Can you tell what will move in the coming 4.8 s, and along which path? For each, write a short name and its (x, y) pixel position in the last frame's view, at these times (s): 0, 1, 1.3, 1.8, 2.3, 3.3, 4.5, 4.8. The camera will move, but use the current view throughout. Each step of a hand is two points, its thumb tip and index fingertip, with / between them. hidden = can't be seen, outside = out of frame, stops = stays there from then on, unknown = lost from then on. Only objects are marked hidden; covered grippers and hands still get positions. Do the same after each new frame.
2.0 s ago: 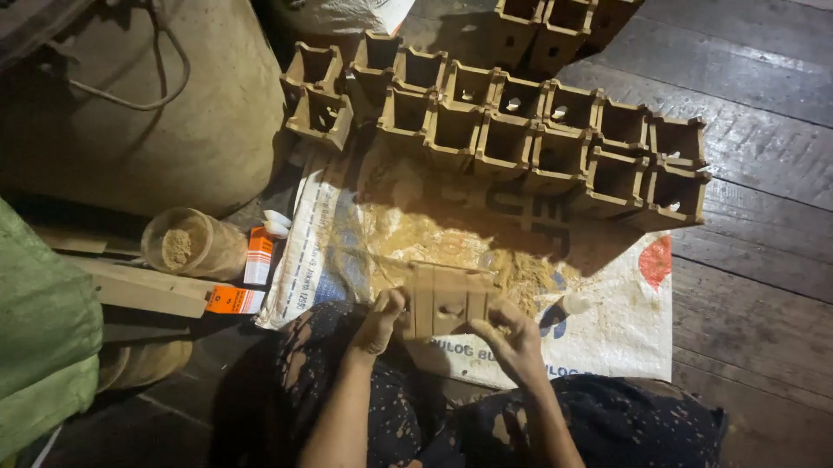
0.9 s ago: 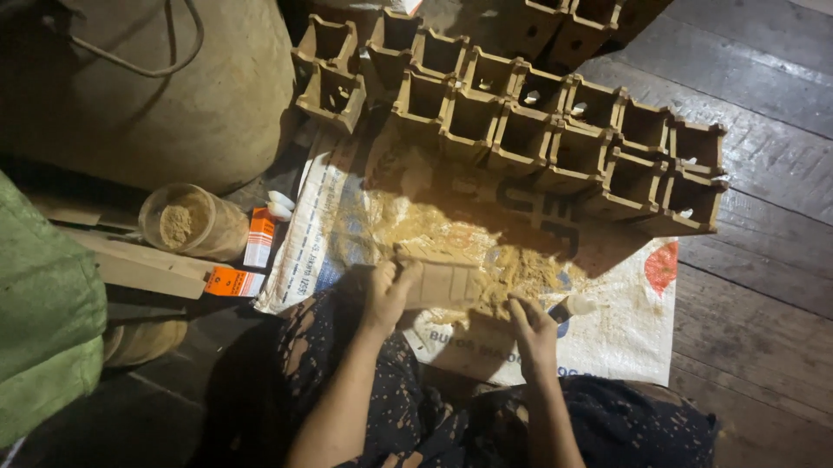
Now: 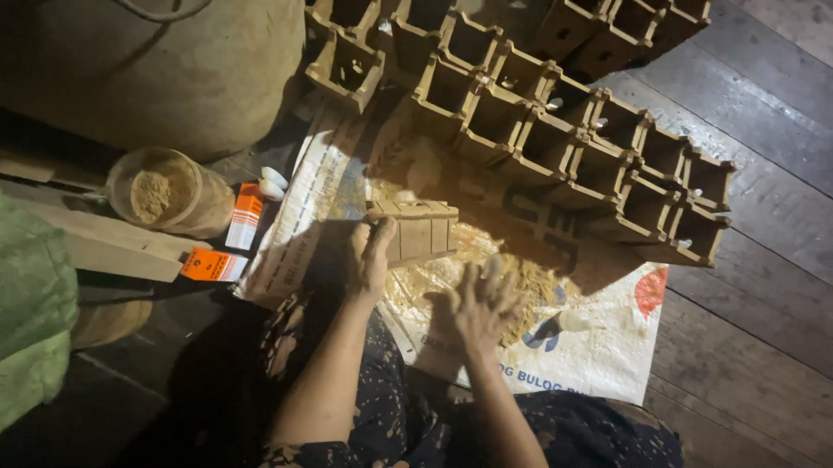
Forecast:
small grooved wooden box: (414, 233) (456, 268) (456, 271) (461, 275) (461, 276) (464, 276) (456, 265) (456, 265)
left hand: (396, 217)/(395, 220) (431, 253)/(431, 260) (439, 251)/(444, 255) (438, 258)/(441, 265) (442, 254)/(442, 265) (440, 258)/(435, 273) (440, 246)/(443, 251) (439, 245)/(442, 248)
right hand: (453, 282)/(472, 257) (485, 303)/(490, 292) (486, 299)/(494, 286) (477, 299)/(493, 290) (479, 304)/(494, 291) (471, 301)/(509, 281) (448, 297)/(455, 283) (433, 308)/(448, 283)

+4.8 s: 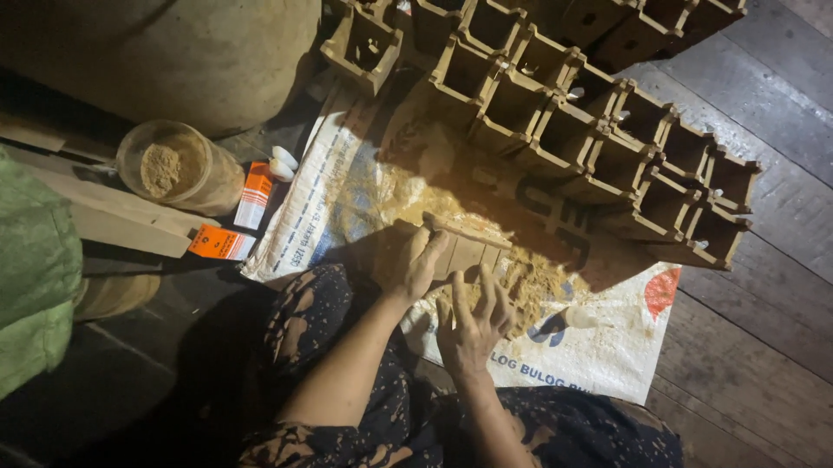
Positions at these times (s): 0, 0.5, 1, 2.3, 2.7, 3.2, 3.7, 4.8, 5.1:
small grooved wooden box: (466, 252) (469, 252) (471, 254) (472, 258) (477, 259) (475, 259) (479, 260) (485, 273) (485, 275)
left hand: (450, 231)/(453, 234) (451, 232)/(453, 233) (448, 234)/(452, 233) (454, 262)/(442, 276) (445, 253)/(443, 253) (445, 228)/(463, 261) (437, 236)/(455, 275) (456, 259)/(441, 272) (453, 256)/(436, 279)
right hand: (440, 294)/(457, 271) (457, 294)/(472, 272) (453, 296)/(463, 269) (439, 291)/(448, 277) (444, 297)/(446, 283) (440, 301)/(441, 288) (496, 318)/(508, 313) (438, 310)/(439, 294) (431, 310)/(442, 287)

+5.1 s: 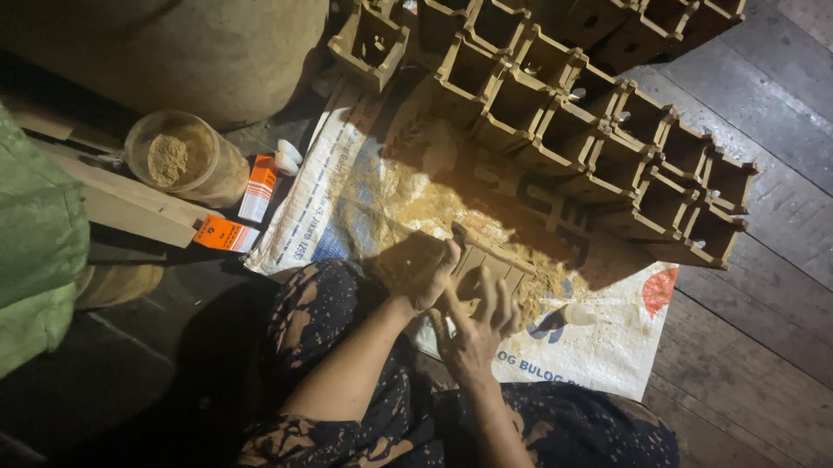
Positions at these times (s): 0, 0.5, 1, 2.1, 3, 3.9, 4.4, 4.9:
left hand: (456, 250)/(438, 273) (451, 241)/(468, 270) (465, 248)/(457, 278) (440, 224)/(439, 259) (468, 234)/(472, 232) (453, 239)/(459, 242) (452, 248)/(453, 261) (458, 248)/(452, 258)
right hand: (433, 304)/(444, 281) (455, 310)/(465, 297) (439, 307)/(451, 279) (522, 305)/(522, 299) (496, 311)/(513, 301) (496, 313)/(519, 296) (502, 311)/(511, 302) (508, 301)/(510, 298)

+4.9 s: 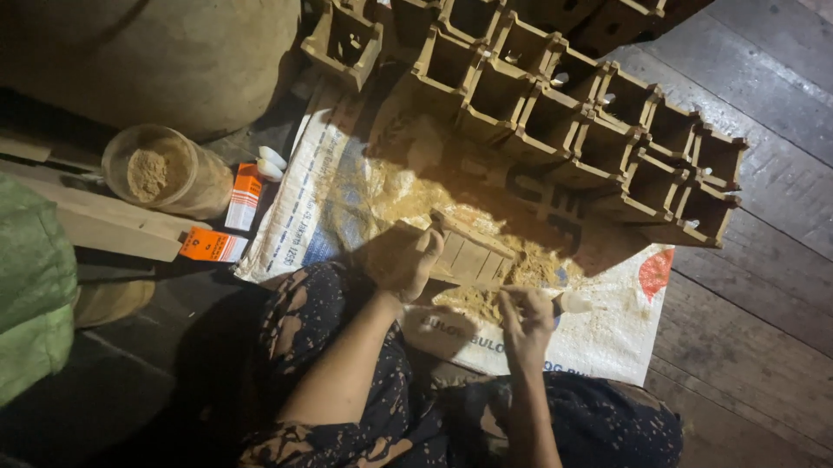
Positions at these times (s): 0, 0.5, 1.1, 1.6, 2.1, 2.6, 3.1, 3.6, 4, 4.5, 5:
left hand: (445, 244)/(441, 254) (450, 237)/(451, 245) (454, 244)/(453, 237) (445, 238)/(446, 245) (445, 236)/(442, 228) (438, 240)/(441, 232) (445, 239)/(431, 262) (445, 232)/(446, 229) (440, 232)/(449, 233) (445, 250)/(439, 262) (438, 246)/(429, 266)
right hand: (501, 294)/(503, 291) (471, 289)/(505, 285) (471, 283)/(501, 279) (476, 303)/(500, 284) (490, 297)/(504, 283) (497, 309)/(504, 297) (492, 290)/(486, 292) (481, 289)/(468, 278) (477, 297)/(457, 282) (492, 295)/(481, 293) (508, 309)/(508, 303)

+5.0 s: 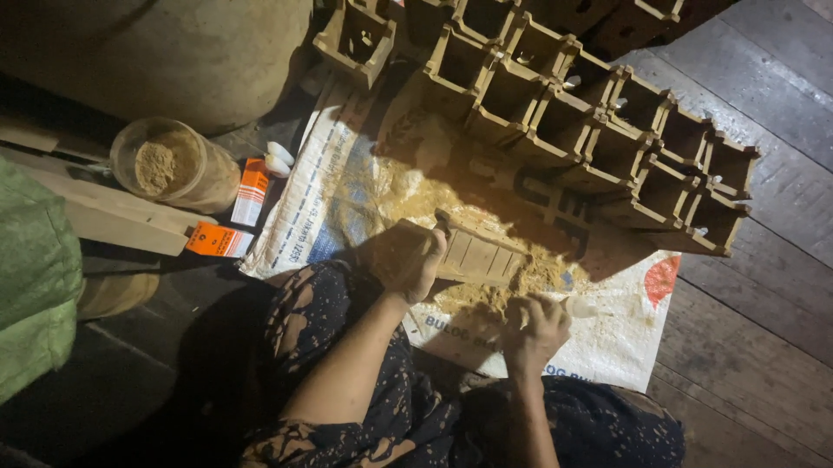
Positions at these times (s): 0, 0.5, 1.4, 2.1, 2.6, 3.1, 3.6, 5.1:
small white glue bottle: (582, 308) (582, 308) (582, 308) (582, 308) (556, 304) (465, 301) (459, 302) (457, 301)
left hand: (445, 246)/(435, 265) (448, 252)/(446, 269) (447, 239)/(441, 259) (444, 238)/(434, 264) (443, 232)/(425, 262) stops
right hand: (512, 310)/(513, 304) (470, 289)/(504, 270) (544, 285)/(552, 282) (570, 298)/(613, 315) (544, 303)/(557, 290) (461, 308)/(472, 291) (459, 306)/(467, 290) (456, 304)/(464, 293)

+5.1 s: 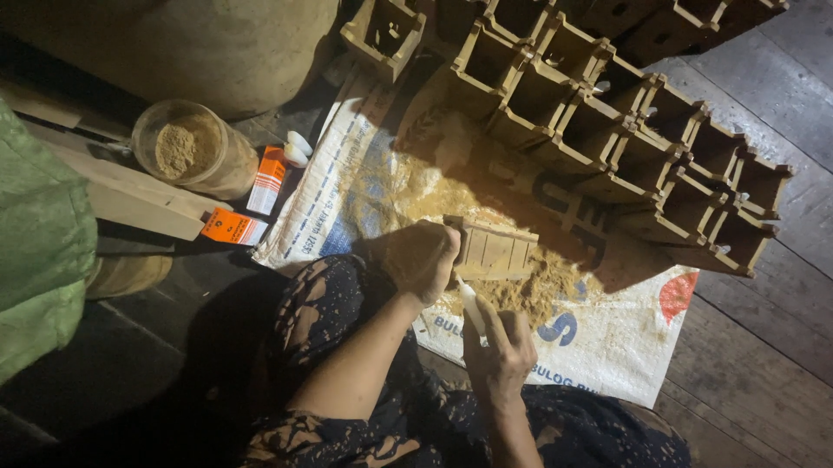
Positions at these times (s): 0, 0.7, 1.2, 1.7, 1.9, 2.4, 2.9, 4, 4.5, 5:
small white glue bottle: (474, 307) (479, 306) (487, 305) (500, 307) (502, 308) (510, 307) (520, 308) (541, 309) (496, 307) (498, 307)
left hand: (459, 233)/(447, 265) (461, 232)/(448, 266) (460, 236)/(453, 265) (460, 236)/(450, 263) (455, 232)/(482, 253) (459, 233)/(451, 265) (451, 228)/(466, 264) (451, 231)/(461, 261) (464, 233)/(453, 264) (464, 233)/(476, 258)
right hand: (470, 308)/(479, 298) (476, 310)/(486, 297) (484, 309)/(495, 299) (496, 307)/(506, 300) (498, 307)/(509, 298) (505, 305)/(516, 299) (515, 308)/(528, 301) (539, 305)/(550, 307) (490, 308)/(501, 302) (491, 307)/(506, 302)

